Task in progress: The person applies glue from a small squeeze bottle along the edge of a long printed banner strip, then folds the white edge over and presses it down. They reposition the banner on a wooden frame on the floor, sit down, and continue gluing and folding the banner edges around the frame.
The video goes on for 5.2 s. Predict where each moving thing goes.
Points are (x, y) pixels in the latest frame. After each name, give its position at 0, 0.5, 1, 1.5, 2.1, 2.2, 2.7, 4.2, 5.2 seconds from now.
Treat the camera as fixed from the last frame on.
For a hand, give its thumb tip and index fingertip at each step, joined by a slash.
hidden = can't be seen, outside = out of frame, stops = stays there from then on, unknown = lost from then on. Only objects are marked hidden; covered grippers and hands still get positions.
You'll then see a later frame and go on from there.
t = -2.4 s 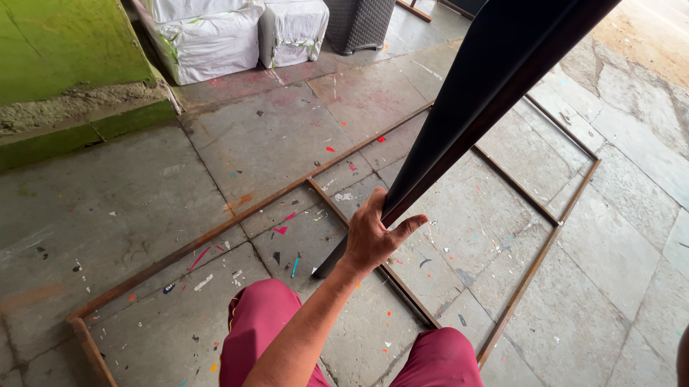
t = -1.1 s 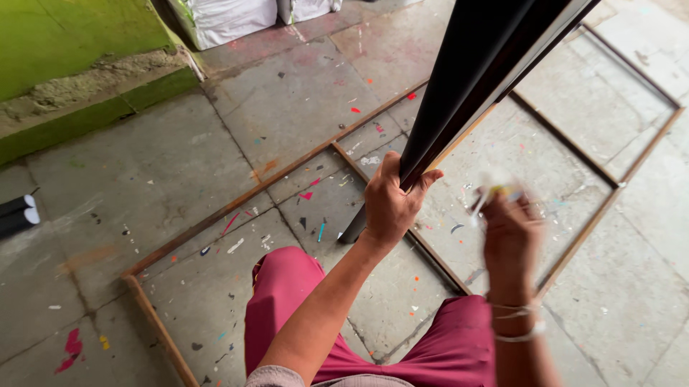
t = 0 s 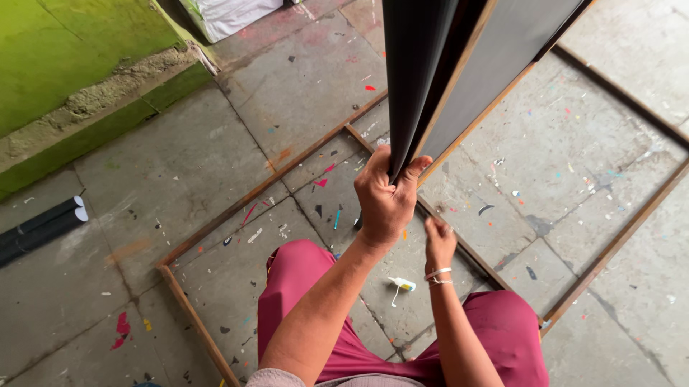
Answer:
printed banner on wooden frame: (474, 70) (515, 27) (500, 46) (477, 76) (477, 92) (487, 99) (495, 115) (484, 138) (484, 143)
left hand: (428, 155)/(408, 169) (438, 160)/(426, 164) (420, 180)/(415, 188) (412, 204)/(416, 213) (408, 206)/(403, 218) (403, 211)/(393, 227) (407, 217)/(405, 226) (372, 237)/(368, 237) (393, 237)/(393, 245)
right hand: (425, 201)/(428, 200) (403, 143)/(436, 140) (434, 126)/(447, 142) (439, 135)/(462, 164) (408, 172)/(418, 179) (410, 173)/(422, 182) (422, 181)/(431, 190) (412, 201)/(416, 203) (408, 205)/(412, 208)

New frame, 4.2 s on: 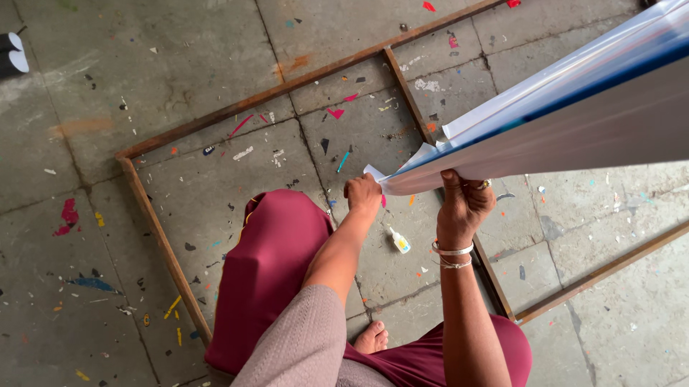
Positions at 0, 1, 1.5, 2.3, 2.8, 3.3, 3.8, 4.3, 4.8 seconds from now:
printed banner on wooden frame: (554, 118) (552, 124) (559, 127) (551, 121) (551, 122) (566, 131) (571, 107) (637, 87) (671, 56)
left hand: (373, 187)/(367, 185) (396, 194)/(392, 202) (401, 190)/(399, 194) (390, 196)/(388, 199) (387, 168)/(378, 148) (378, 160)/(373, 154) (393, 166)/(382, 144) (451, 162)/(457, 115) (457, 157)/(467, 132)
right hand: (446, 170)/(449, 174) (439, 172)/(442, 178) (439, 175)/(443, 177) (429, 169)/(434, 174) (426, 173)/(431, 176) (429, 177)/(433, 179) (428, 165)/(436, 176) (439, 155)/(437, 157) (452, 158)/(444, 154)

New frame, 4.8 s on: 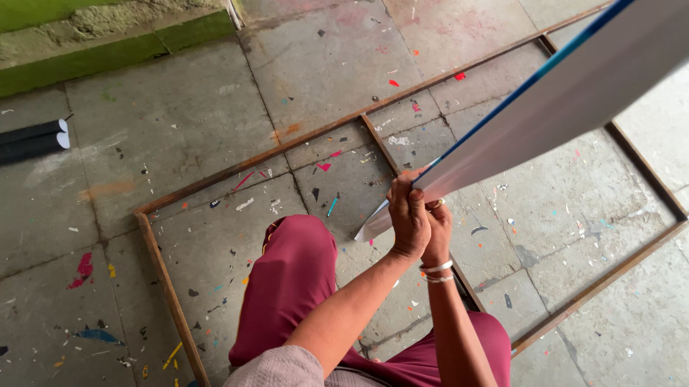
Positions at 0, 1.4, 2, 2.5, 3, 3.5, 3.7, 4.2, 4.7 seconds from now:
printed banner on wooden frame: (549, 108) (613, 27) outside outside outside outside outside outside outside
left hand: (418, 188)/(426, 171) (484, 124)/(487, 90) (488, 134)/(495, 79) outside unknown
right hand: (419, 193)/(413, 191) (470, 160)/(465, 158) (570, 90)/(556, 117) (560, 83)/(552, 77) (560, 77)/(553, 79) (558, 65)/(542, 83) (555, 61)/(543, 68) (544, 68)/(533, 70) (550, 61)/(536, 70)

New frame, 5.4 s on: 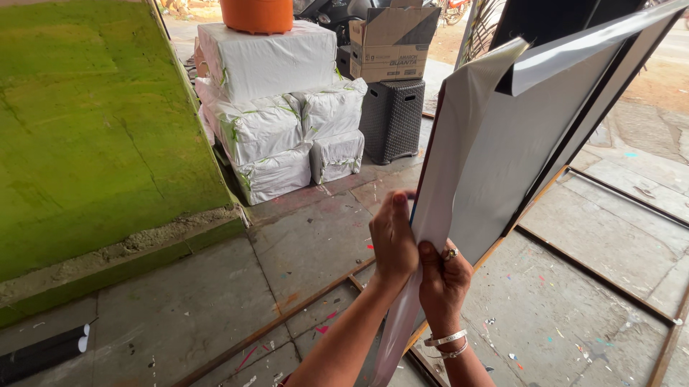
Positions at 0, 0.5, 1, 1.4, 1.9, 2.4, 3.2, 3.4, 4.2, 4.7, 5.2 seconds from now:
printed banner on wooden frame: (506, 156) (501, 153) (512, 158) (516, 158) (517, 154) (522, 158) (517, 165) (515, 164) (516, 167) (488, 195) (483, 205)
left hand: (397, 194)/(419, 199) (385, 260)/(407, 245) (403, 255)/(401, 217) (440, 131)/(436, 76) (457, 90)/(458, 84) (457, 73)/(457, 93) (454, 69)/(461, 82) (454, 71)/(460, 82) (449, 71)/(451, 80) (428, 223)/(419, 191) (402, 293)/(400, 257)
right hand: (424, 245)/(421, 242) (428, 244)/(425, 251) (430, 242)/(426, 241) (427, 239)/(424, 243) (425, 239)/(423, 249) (425, 242)/(426, 254) (424, 244)/(431, 261) (424, 245)/(432, 262) (423, 248)/(425, 257) (438, 250)/(434, 249) (444, 248)/(455, 278)

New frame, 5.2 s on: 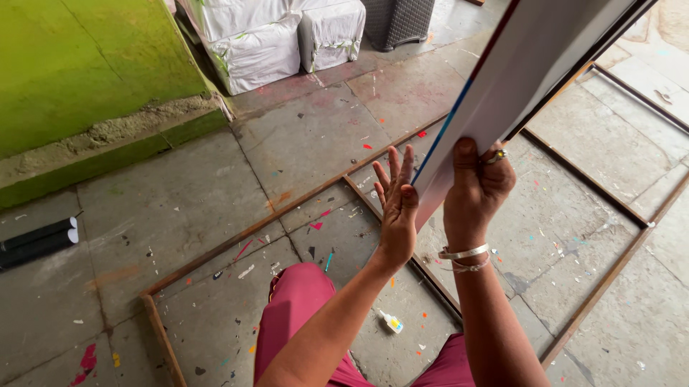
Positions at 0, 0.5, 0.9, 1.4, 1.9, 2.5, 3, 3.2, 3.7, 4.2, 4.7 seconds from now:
printed banner on wooden frame: (522, 86) (456, 182) (428, 205) (439, 204) (445, 208) (440, 216) (431, 219) (432, 218) (437, 215) stops
left hand: (408, 190)/(406, 151) (401, 242)/(371, 213) (392, 259)/(361, 240) (386, 278)/(385, 280) (388, 279)/(390, 283) (389, 284)/(389, 289) (373, 261)/(363, 250) (367, 262)/(357, 251) (357, 261)/(348, 255) (366, 284)/(354, 274) (366, 287)/(358, 278)
right hand: (464, 140)/(471, 174) (475, 159)/(473, 179) (476, 189)/(477, 201) (480, 204)/(482, 207) (421, 244)/(423, 240) (396, 259)/(398, 257) (400, 263)/(402, 261) (400, 264)/(402, 263) (397, 264)/(399, 265) (397, 265)/(399, 267) (391, 267)/(401, 272)

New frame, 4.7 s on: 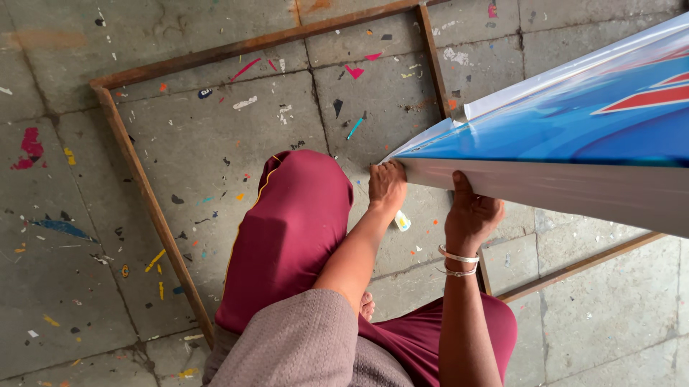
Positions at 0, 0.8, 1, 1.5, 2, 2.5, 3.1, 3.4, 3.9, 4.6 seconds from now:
printed banner on wooden frame: (560, 131) (575, 134) (579, 141) (588, 164) (595, 153) (574, 142) (560, 128) (561, 125) (562, 133) (557, 140)
small white glue squeeze bottle: (402, 220) (402, 220) (402, 220) (402, 220) (402, 220) (402, 220) (405, 218) (402, 219) (421, 197) (438, 200)
left hand: (398, 169)/(392, 154) (428, 178)/(434, 143) (414, 169)/(437, 144) (408, 170)/(433, 157) (424, 172)/(424, 159) (421, 161)/(422, 153) (412, 159)/(425, 144) (405, 158)/(425, 141) (409, 159)/(428, 148) (414, 166)/(424, 162)
right hand: (460, 174)/(467, 185) (449, 186)/(458, 181) (443, 202)/(457, 182) (466, 195)/(465, 197) (471, 176)/(470, 184) (455, 191)/(460, 181) (384, 211)/(404, 203) (390, 216)/(404, 210) (414, 199)/(413, 195) (449, 199)/(436, 198)

